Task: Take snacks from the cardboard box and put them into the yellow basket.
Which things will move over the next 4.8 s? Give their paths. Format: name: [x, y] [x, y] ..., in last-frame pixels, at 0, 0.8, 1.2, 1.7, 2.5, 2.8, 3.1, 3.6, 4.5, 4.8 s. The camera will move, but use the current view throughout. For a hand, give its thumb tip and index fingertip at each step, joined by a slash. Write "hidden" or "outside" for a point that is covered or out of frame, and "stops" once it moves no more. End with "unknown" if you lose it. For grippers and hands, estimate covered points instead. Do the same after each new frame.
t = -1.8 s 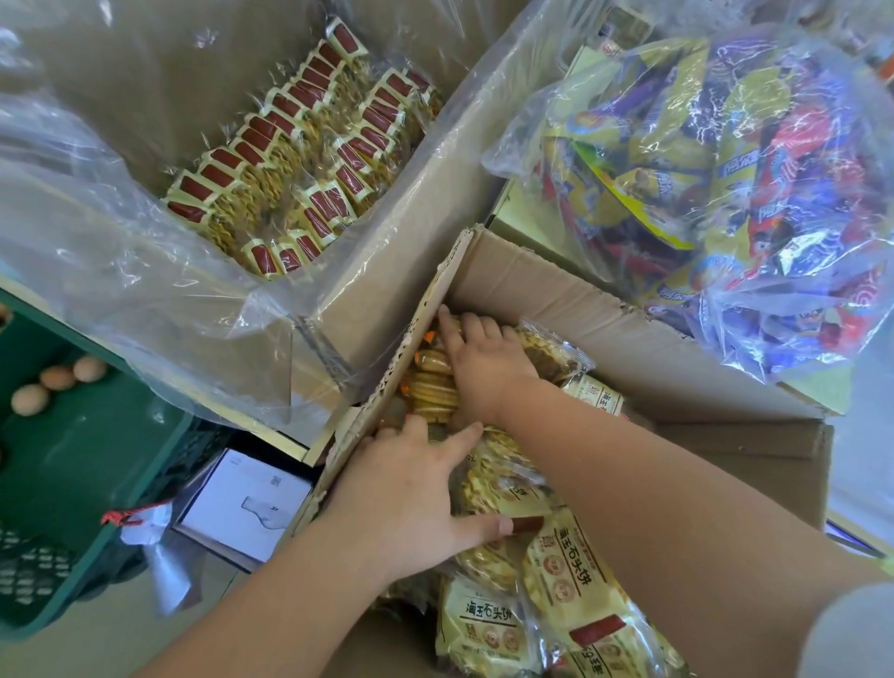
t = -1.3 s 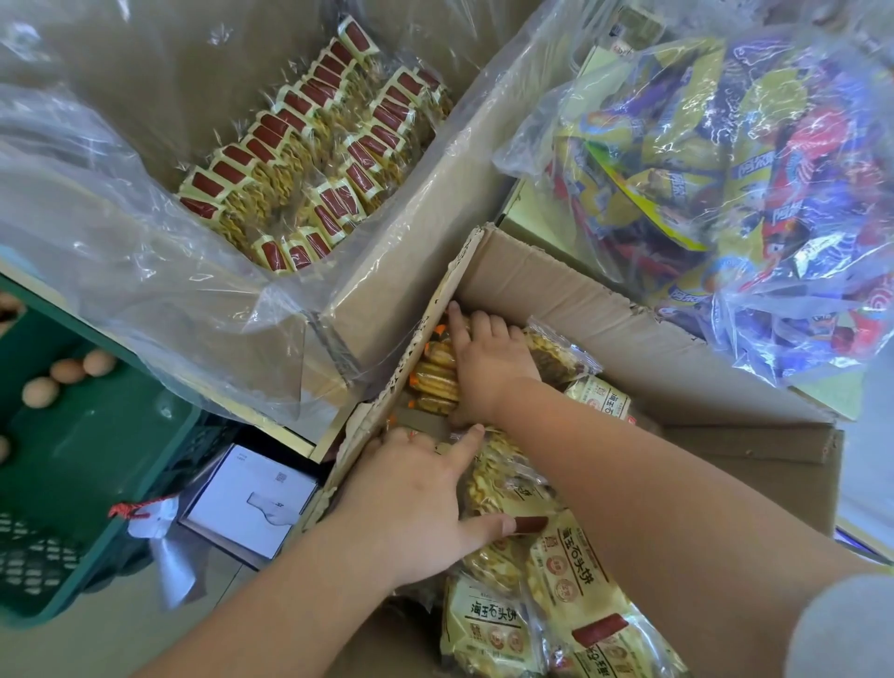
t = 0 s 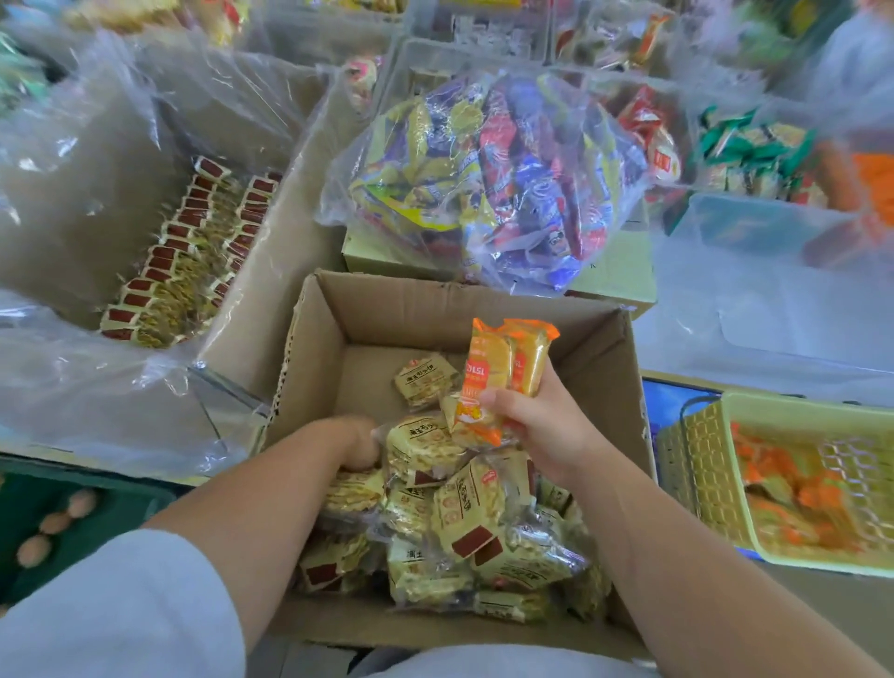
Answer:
bunch of orange snack packets: [503, 370] [686, 414] outside [827, 473] hidden hidden hidden hidden hidden hidden
orange snack packet: hidden [480, 390] [807, 456] [791, 470] hidden hidden hidden hidden hidden hidden
handful of beige cracker packets: hidden hidden hidden hidden [509, 495] [454, 488] [439, 468] [441, 385] [416, 416] [416, 416]
left hand: [378, 448]/[366, 452] [494, 401]/[476, 417] [842, 473]/[794, 458] [809, 489]/[773, 438] [445, 557]/[377, 432] [420, 537]/[388, 412] [409, 496]/[397, 409] [407, 422]/[375, 357] [419, 514]/[376, 450] [408, 493]/[394, 440]
right hand: [472, 400]/[484, 354] [670, 462]/[645, 398] outside [819, 498]/[833, 424] [578, 534]/[560, 482] [489, 589]/[504, 454] [489, 540]/[479, 440] [463, 434]/[505, 346] [558, 399]/[565, 438] [529, 410]/[517, 415]

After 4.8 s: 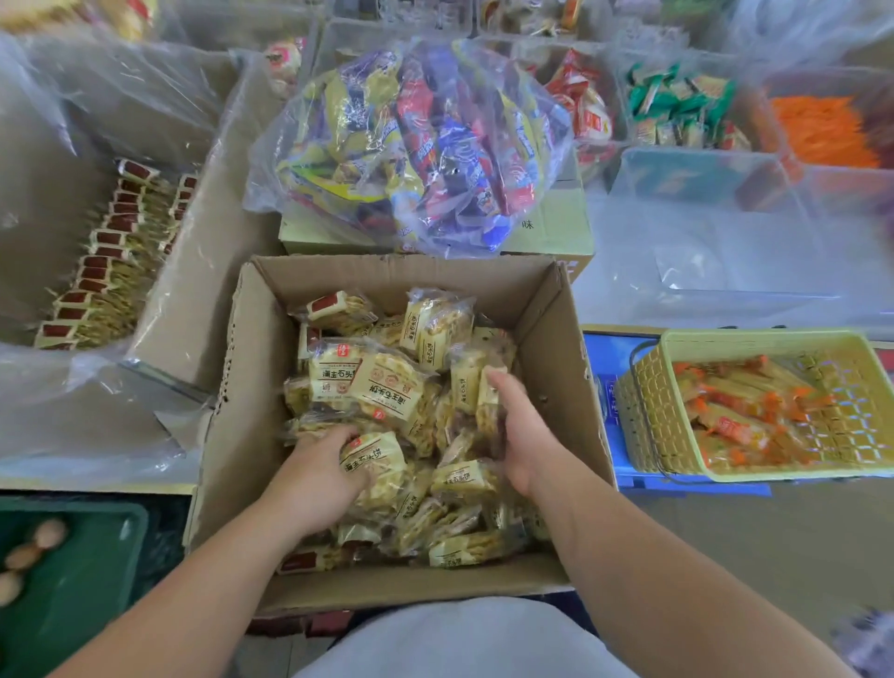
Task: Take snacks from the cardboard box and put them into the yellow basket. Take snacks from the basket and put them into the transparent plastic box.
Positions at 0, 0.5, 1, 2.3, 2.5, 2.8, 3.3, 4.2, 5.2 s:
orange snack packet: hidden hidden hidden [445, 484] [447, 483] [449, 458] [645, 402] hidden hidden
beige cracker packet: hidden hidden hidden hidden hidden hidden hidden [605, 450] [690, 396]
beige cracker packet: hidden hidden hidden hidden hidden hidden hidden [604, 468] [546, 421]
left hand: [373, 466]/[357, 419] [406, 515]/[371, 444] [367, 472]/[353, 415] [405, 524]/[376, 404] [427, 511]/[391, 411] [441, 507]/[419, 408] [520, 483]/[469, 375] [633, 458]/[513, 396] [558, 425]/[535, 406]
right hand: [479, 369]/[474, 379] [421, 448]/[454, 396] [391, 449]/[410, 439] [440, 463]/[459, 454] [439, 470]/[450, 446] [446, 467]/[442, 450] [680, 383]/[657, 356] [686, 422]/[671, 391] [737, 417]/[690, 392]

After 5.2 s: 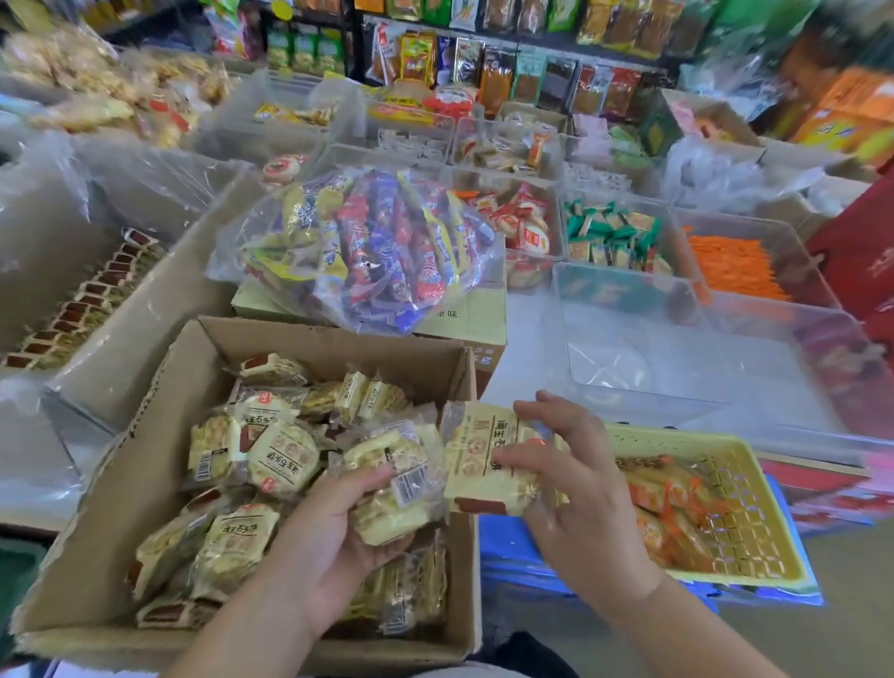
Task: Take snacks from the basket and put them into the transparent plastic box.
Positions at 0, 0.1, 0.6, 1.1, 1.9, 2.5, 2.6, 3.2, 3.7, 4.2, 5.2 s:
beige cracker packet: [486, 457] [508, 452] [669, 379] [616, 355] [602, 384] stops
beige cracker packet: [395, 478] [424, 477] [554, 441] [573, 392] [587, 370] [674, 332] [670, 350] [645, 321] [576, 385] [585, 381] [604, 372]
beige cracker packet: hidden hidden hidden hidden hidden [654, 351] [662, 350] [613, 372] [615, 352] [667, 351] [583, 371]
left hand: [396, 480]/[397, 466] [432, 471]/[431, 458] [554, 423]/[540, 415] [566, 378]/[564, 369] [580, 364]/[579, 356] [634, 328]/[598, 351] [655, 337]/[614, 348] [572, 363]/[579, 369] [580, 369]/[580, 346] [621, 386]/[659, 350] [624, 408]/[567, 366]
right hand: [545, 486]/[496, 456] [550, 470]/[514, 442] [669, 402]/[670, 379] [627, 359]/[623, 365] [616, 346]/[596, 340] [690, 303]/[664, 317] [678, 319]/[654, 324] [660, 327]/[641, 315] [586, 379]/[576, 382] [657, 375]/[635, 337] [590, 371]/[572, 369]

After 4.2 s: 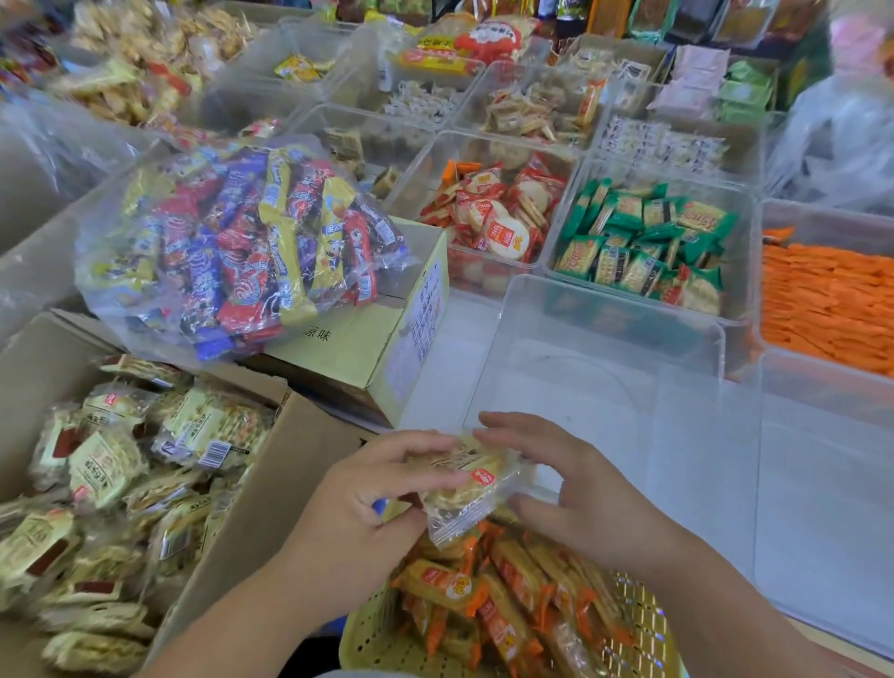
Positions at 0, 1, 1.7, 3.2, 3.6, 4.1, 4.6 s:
beige cracker packet: [469, 486] [502, 432] [514, 433] stops
beige cracker packet: hidden hidden hidden [150, 662] [114, 664] [94, 552] [355, 540]
beige cracker packet: hidden hidden hidden outside outside outside [274, 545]
beige cracker packet: hidden hidden hidden hidden hidden outside [176, 617]
left hand: [410, 512]/[471, 476] [494, 513]/[462, 427] [188, 520]/[178, 485] outside outside outside [319, 561]/[286, 522]
right hand: [509, 498]/[476, 435] [522, 431]/[510, 419] [290, 501]/[300, 460] outside/[169, 641] outside/[139, 622] [58, 650]/[70, 517] [282, 624]/[337, 483]

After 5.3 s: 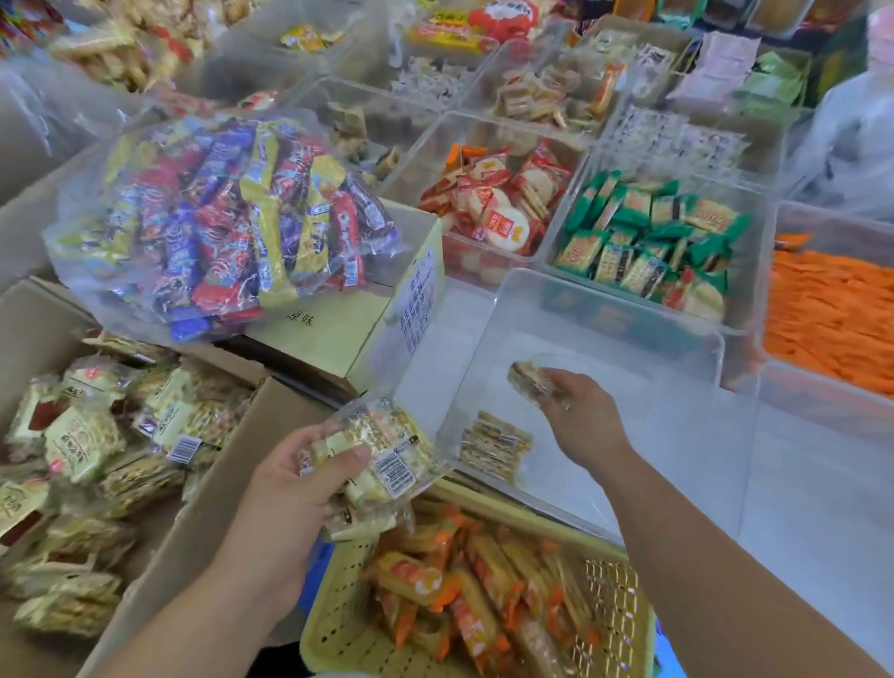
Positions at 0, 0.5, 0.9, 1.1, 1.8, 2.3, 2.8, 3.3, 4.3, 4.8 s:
beige cracker packet: [534, 383] [495, 414] stops
beige cracker packet: [377, 452] [375, 461] [374, 458] [391, 492] [412, 476] [530, 359] [503, 385] [504, 388] [505, 396] [505, 396]
beige cracker packet: [366, 514] [363, 525] [354, 526] [363, 551] [358, 553] [397, 488] [379, 475] [391, 456] [548, 359] [507, 383]
left hand: [376, 459]/[353, 426] [363, 468]/[357, 442] [359, 464]/[360, 442] [379, 461]/[387, 450] [367, 452]/[391, 454] [382, 429]/[408, 441] [343, 466]/[369, 431] [367, 481]/[397, 461] [477, 453]/[431, 384] [476, 454]/[439, 390]
right hand: [544, 394]/[535, 375] [502, 422]/[495, 403] [458, 468]/[442, 387] [428, 518]/[400, 461] [472, 499]/[443, 419] [550, 379]/[553, 363] [507, 380]/[521, 400] [482, 394]/[490, 373] [568, 361]/[570, 364] [524, 382]/[520, 381]

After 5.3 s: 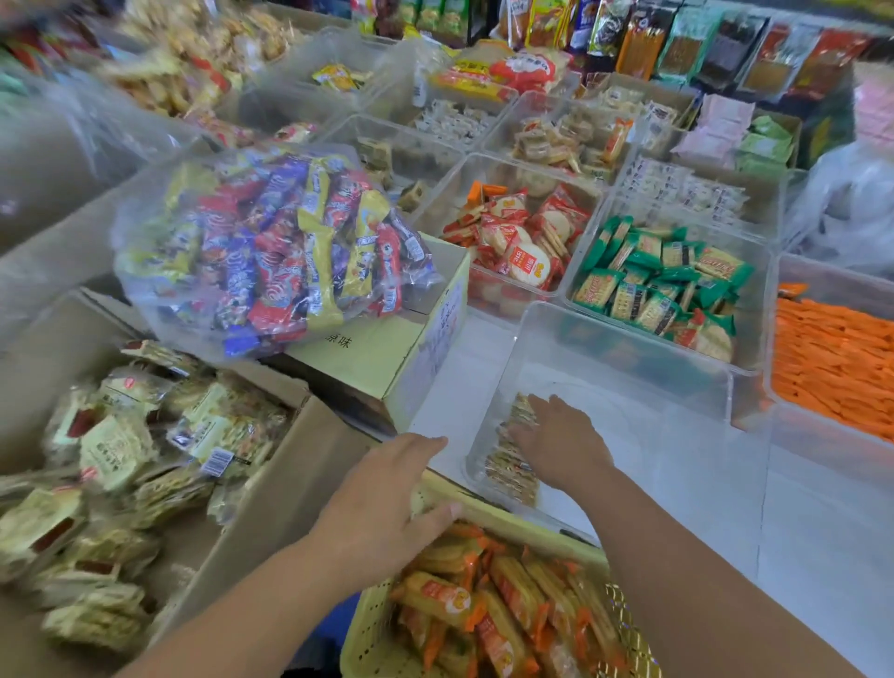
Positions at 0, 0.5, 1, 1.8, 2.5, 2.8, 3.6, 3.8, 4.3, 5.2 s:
beige cracker packet: hidden hidden hidden [50, 610] outside [164, 611] [516, 481] [539, 476] [549, 375] [548, 389]
beige cracker packet: hidden hidden hidden outside [24, 510] [197, 526] [452, 517] [451, 497] [429, 469] [444, 455]
left hand: [459, 496]/[447, 425] [73, 577]/[46, 513] [49, 561]/[84, 476] outside outside/[80, 496] [158, 530]/[245, 483] [464, 515]/[456, 434] [452, 481]/[441, 428] [410, 461]/[411, 418] [436, 442]/[419, 407]
right hand: [513, 420]/[532, 395] [87, 614]/[146, 563] [79, 629]/[168, 558] [89, 625]/[102, 578] [9, 622]/[29, 516] outside/[232, 495] [484, 480]/[500, 455] [532, 446]/[538, 422] [567, 383]/[566, 365] [472, 453]/[467, 418]

